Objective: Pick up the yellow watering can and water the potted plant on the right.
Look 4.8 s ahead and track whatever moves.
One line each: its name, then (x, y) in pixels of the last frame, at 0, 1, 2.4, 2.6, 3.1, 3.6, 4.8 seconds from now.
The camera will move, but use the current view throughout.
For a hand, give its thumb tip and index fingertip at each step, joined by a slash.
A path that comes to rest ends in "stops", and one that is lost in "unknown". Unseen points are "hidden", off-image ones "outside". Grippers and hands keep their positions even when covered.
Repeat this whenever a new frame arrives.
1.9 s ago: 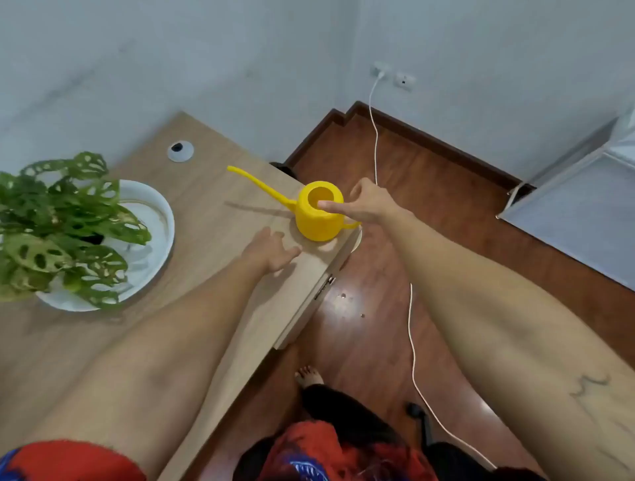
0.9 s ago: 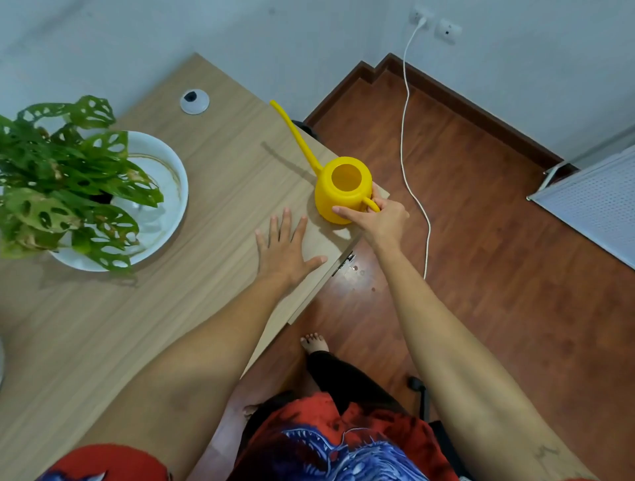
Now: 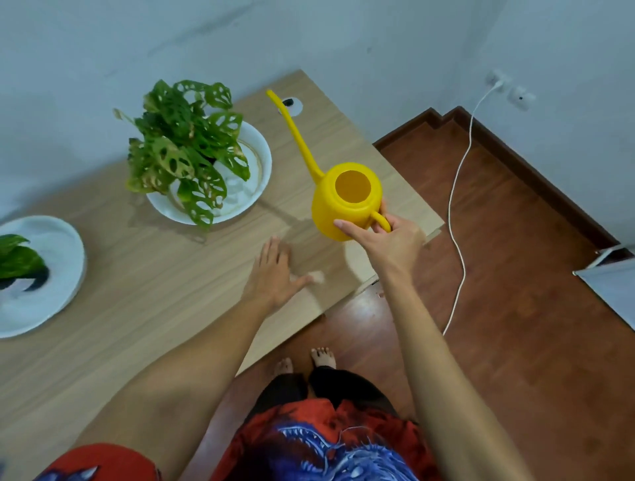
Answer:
yellow watering can: (346, 202) (215, 237) (179, 215) (176, 206) (180, 187) (183, 191) (214, 225)
left hand: (311, 272)/(282, 241) (233, 309)/(187, 257) stops
right hand: (335, 221)/(362, 233) (216, 246)/(244, 266) (166, 219)/(206, 217) (160, 208)/(206, 202) (165, 186)/(215, 193) (180, 187)/(211, 200) (210, 227)/(241, 239)

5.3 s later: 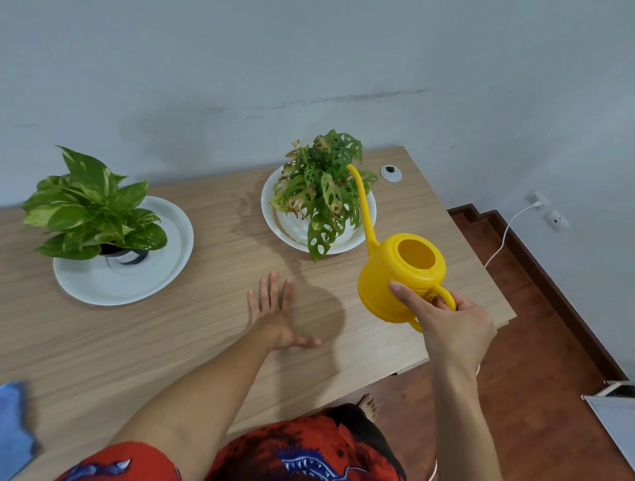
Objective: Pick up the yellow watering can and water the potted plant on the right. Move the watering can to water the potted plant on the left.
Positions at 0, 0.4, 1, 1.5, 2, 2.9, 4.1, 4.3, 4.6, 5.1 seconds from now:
yellow watering can: (401, 278) (395, 279) (383, 277) (377, 262) (372, 236) (399, 230) (387, 268) (365, 267) (315, 267) (232, 291)
left hand: (323, 344)/(285, 278) (322, 344)/(284, 278) (320, 344)/(284, 279) (318, 345)/(285, 279) (318, 344)/(285, 279) (320, 344)/(284, 278) (317, 332)/(280, 278) (300, 322)/(259, 278) (264, 322)/(215, 290) (211, 348)/(143, 334)
right hand: (396, 280)/(425, 287) (388, 287)/(413, 281) (376, 286)/(403, 279) (370, 267)/(394, 262) (364, 236)/(391, 241) (395, 224)/(419, 246) (378, 272)/(403, 271) (357, 274)/(381, 271) (305, 281)/(339, 294) (225, 306)/(257, 295)

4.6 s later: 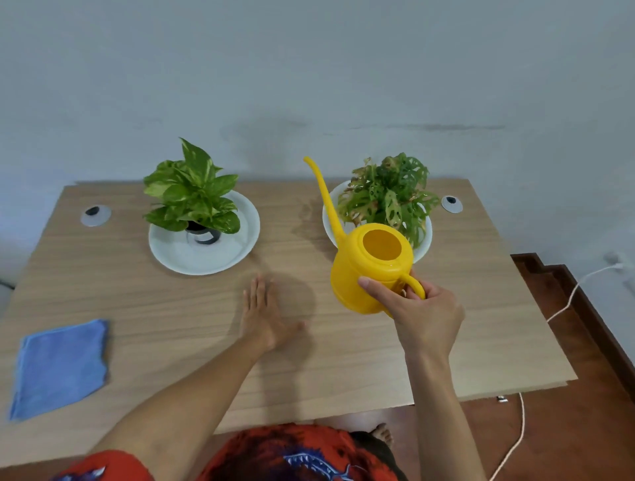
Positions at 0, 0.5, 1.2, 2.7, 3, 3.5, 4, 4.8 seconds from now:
yellow watering can: (372, 268) (297, 273) (272, 267) (229, 228) (228, 221) (243, 218) (264, 230) (273, 254)
left hand: (306, 319)/(268, 280) (256, 331)/(203, 305) (255, 342)/(192, 313) stops
right hand: (361, 278)/(390, 297) (289, 285)/(317, 281) (265, 277)/(294, 281) (224, 231)/(252, 227) (221, 222)/(251, 222) (233, 218)/(268, 224) (256, 233)/(286, 235) (265, 261)/(293, 254)

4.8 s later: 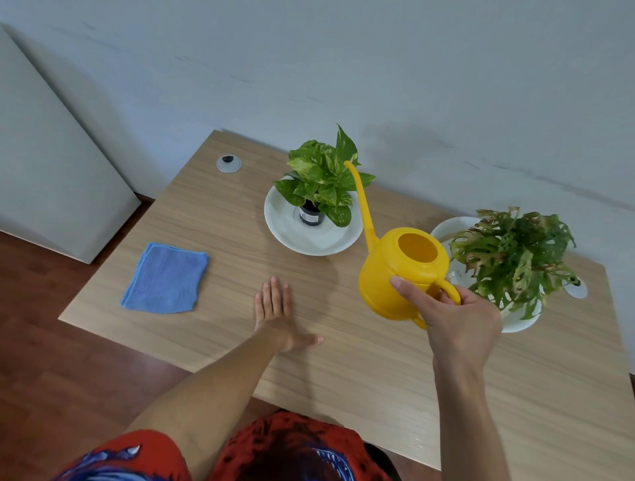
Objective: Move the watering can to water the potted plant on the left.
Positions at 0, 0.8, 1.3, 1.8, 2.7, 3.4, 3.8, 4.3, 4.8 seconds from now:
yellow watering can: (404, 274) (394, 258) (394, 237) (394, 225) (387, 223) (382, 252) (384, 270) (405, 288) (407, 294)
right hand: (396, 277)/(423, 282) (386, 259)/(411, 263) (388, 234)/(417, 246) (386, 220)/(411, 234) (379, 218)/(406, 239) (373, 256)/(402, 264) (375, 280)/(399, 284) (393, 297)/(427, 304) (394, 301)/(430, 300)

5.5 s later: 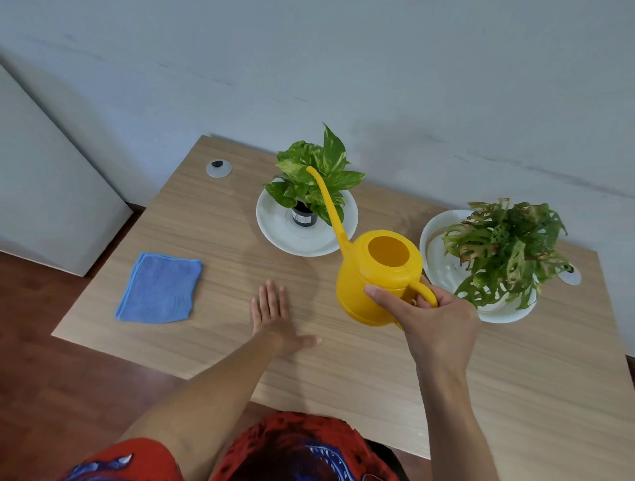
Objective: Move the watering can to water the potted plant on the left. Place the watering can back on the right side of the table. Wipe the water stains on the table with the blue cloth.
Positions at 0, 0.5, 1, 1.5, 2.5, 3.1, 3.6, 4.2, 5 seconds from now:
yellow watering can: (379, 278) (372, 249) (412, 270) (522, 361) outside (631, 477) stops
blue cloth: (160, 289) (160, 289) (160, 289) (160, 289) (160, 289) (160, 289) (160, 289) (160, 289) (180, 276)
left hand: (324, 337)/(275, 286) (322, 337)/(275, 287) (322, 332)/(274, 286) (421, 368)/(396, 313) (584, 476)/(547, 384) (584, 477)/(544, 385) (501, 420)/(493, 372) (289, 340)/(282, 308) (207, 284)/(209, 261)
right hand: (370, 288)/(395, 286) (361, 260)/(385, 265) (408, 291)/(437, 279) (537, 387)/(543, 421) outside outside (559, 438)/(576, 442) (319, 341)/(329, 330) (264, 322)/(279, 299)

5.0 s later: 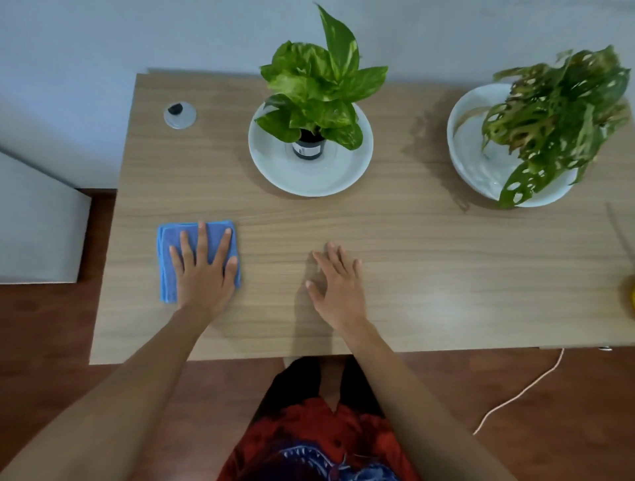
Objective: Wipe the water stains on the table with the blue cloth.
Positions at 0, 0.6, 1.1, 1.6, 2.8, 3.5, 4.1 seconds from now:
blue cloth: (198, 260) (368, 231) (418, 165) (450, 200) (558, 227) (593, 196) (587, 204)
left hand: (231, 258)/(221, 233) (389, 244)/(385, 218) (426, 175)/(420, 152) (447, 210)/(441, 180) (562, 249)/(564, 220) (598, 214)/(599, 189) (591, 226)/(594, 199)
right hand: (309, 278)/(315, 250) (437, 260)/(443, 248) (457, 261)/(465, 244) (570, 254)/(576, 242) (603, 226)/(614, 215) (608, 231)/(613, 218) (625, 229)/(633, 216)

